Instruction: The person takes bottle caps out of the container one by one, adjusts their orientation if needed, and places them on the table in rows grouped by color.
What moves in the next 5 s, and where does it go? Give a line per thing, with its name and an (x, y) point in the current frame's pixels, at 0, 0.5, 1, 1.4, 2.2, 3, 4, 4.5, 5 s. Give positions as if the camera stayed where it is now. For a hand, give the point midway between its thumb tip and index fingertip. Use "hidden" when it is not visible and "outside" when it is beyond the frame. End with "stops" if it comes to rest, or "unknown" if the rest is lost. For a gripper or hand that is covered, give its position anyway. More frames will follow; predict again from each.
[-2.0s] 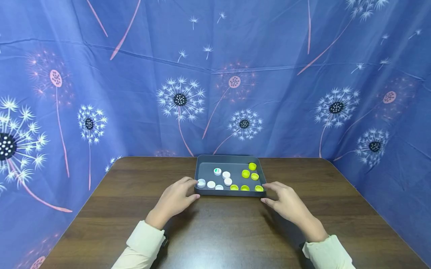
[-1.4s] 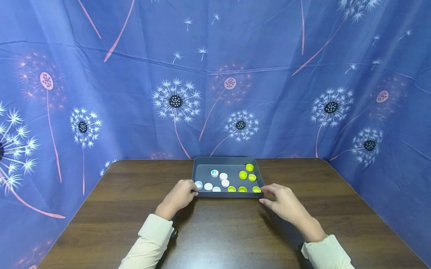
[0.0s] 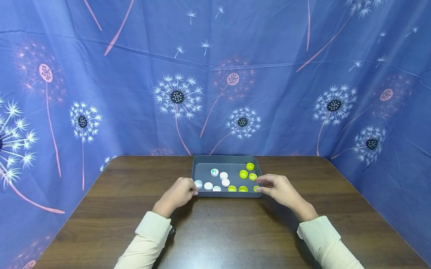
small yellow bottle cap with printed top: (257, 189) (257, 189) (256, 189) (256, 189) (253, 183) (261, 188) (264, 208) stops
right hand: (261, 187) (259, 188) (260, 190) (261, 190) (254, 185) (264, 191) (270, 213) stops

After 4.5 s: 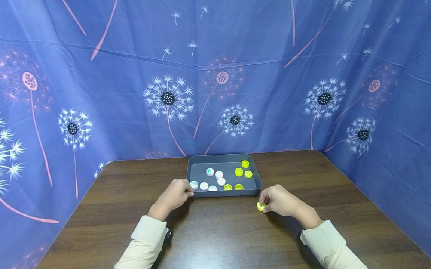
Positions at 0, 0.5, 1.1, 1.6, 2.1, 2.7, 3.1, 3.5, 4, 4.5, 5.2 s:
right hand: (267, 211) (266, 211) (266, 210) (265, 195) (255, 175) (246, 171) (245, 171) stops

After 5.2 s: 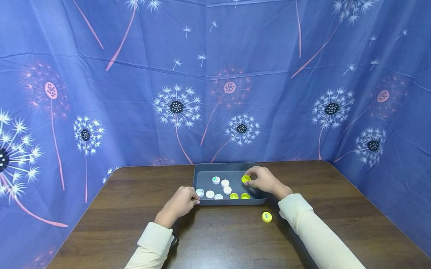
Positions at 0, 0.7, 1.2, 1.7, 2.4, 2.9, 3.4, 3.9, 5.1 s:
plain yellow bottle cap: (246, 179) (253, 186) (255, 194) (256, 201) (255, 213) stops
right hand: (250, 182) (256, 188) (257, 197) (258, 203) (261, 218) (260, 221) (262, 221) (262, 221) (264, 201)

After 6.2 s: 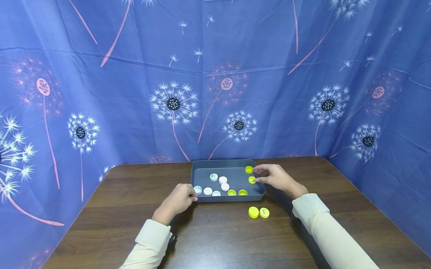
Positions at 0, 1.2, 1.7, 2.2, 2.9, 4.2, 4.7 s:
small yellow bottle cap with printed top: (252, 180) (252, 180) (252, 181) (251, 179) (249, 180) (249, 195) (245, 203)
right hand: (260, 176) (256, 183) (255, 183) (253, 181) (252, 182) (251, 199) (250, 208)

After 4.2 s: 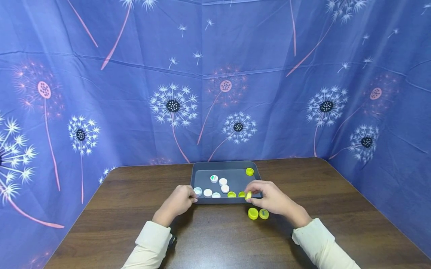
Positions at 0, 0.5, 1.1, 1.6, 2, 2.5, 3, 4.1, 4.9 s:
small yellow bottle cap with printed top: (249, 196) (245, 204) (241, 213) stops
right hand: (250, 200) (249, 208) (246, 217) (247, 219) (247, 212) (251, 194) stops

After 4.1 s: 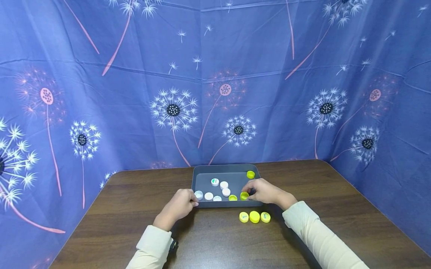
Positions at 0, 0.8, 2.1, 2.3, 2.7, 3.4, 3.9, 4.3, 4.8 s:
plain yellow bottle cap: (244, 197) (247, 194) (262, 205) (262, 206) (265, 212) (268, 223) (269, 229) stops
right hand: (249, 199) (251, 196) (262, 205) (263, 209) (268, 217) (277, 228) (276, 235) (276, 233) (275, 228)

